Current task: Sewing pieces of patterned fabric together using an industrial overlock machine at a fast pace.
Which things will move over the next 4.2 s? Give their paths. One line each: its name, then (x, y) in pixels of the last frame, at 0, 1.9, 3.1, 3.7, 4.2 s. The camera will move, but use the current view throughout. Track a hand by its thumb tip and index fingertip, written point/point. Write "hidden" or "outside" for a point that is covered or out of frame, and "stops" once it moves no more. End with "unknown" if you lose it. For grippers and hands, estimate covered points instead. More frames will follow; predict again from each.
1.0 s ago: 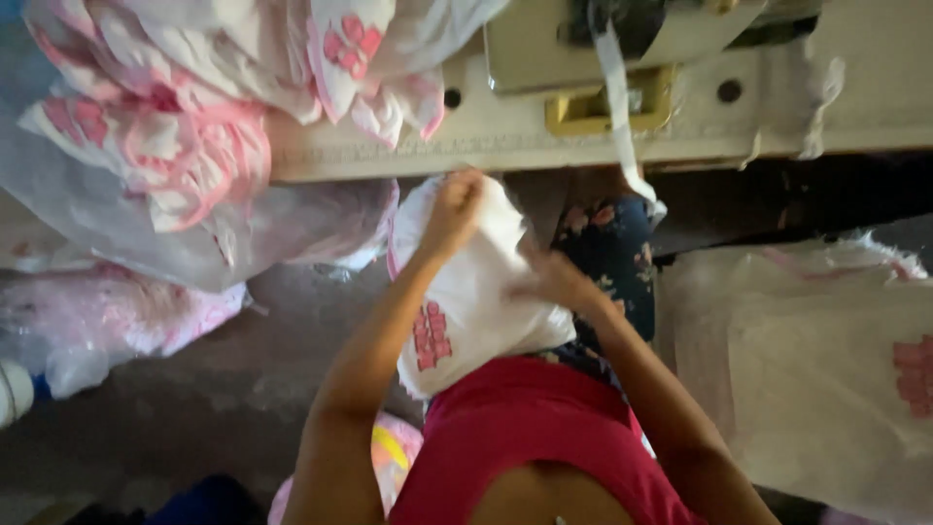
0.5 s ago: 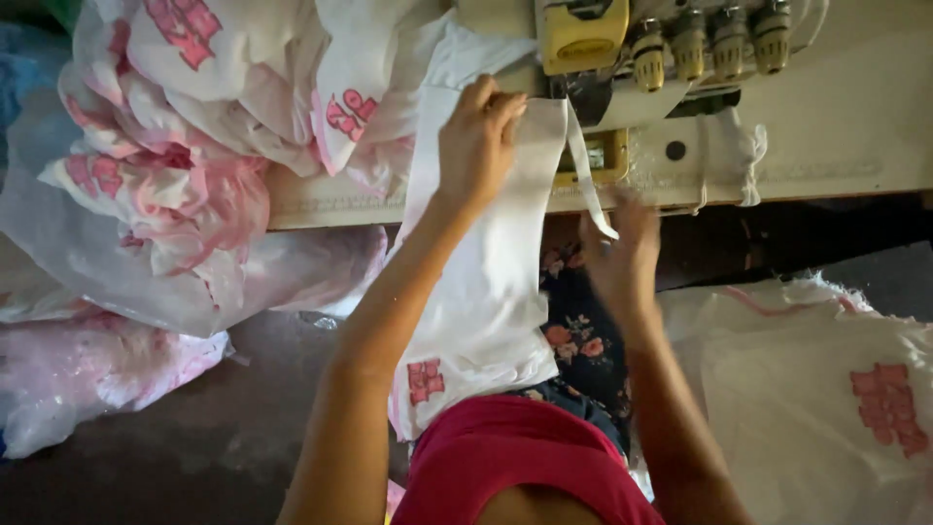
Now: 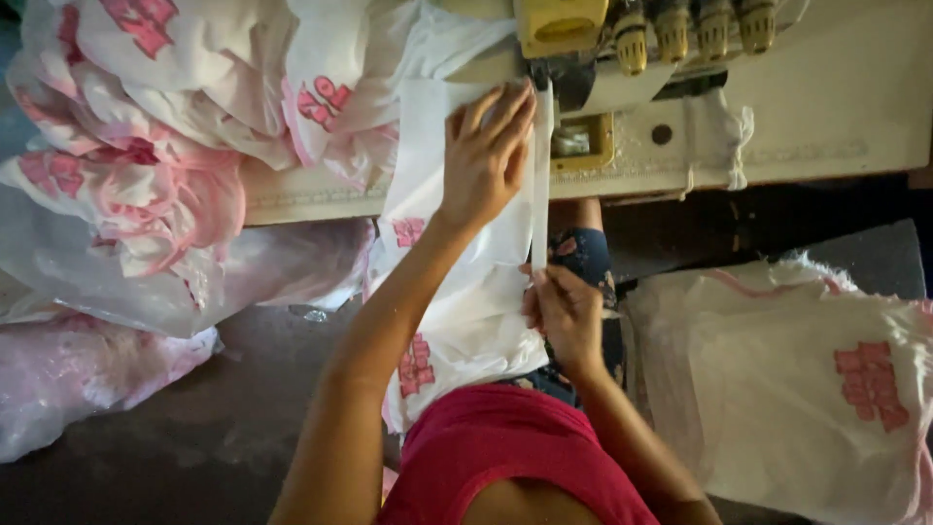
white fabric piece with pink print: (459, 204) (443, 128) (451, 145) (464, 193) (441, 135)
white elastic strip: (541, 190) (552, 207) (547, 208) (553, 208) (553, 143)
left hand: (529, 130)/(538, 98) (305, 165)/(288, 148) (389, 230)/(379, 250) (356, 262)/(355, 280) (307, 160)/(306, 181)
right hand: (539, 279)/(522, 274) (568, 310)/(555, 315) (546, 297)/(537, 311) (555, 300)/(546, 293) (552, 187)/(545, 179)

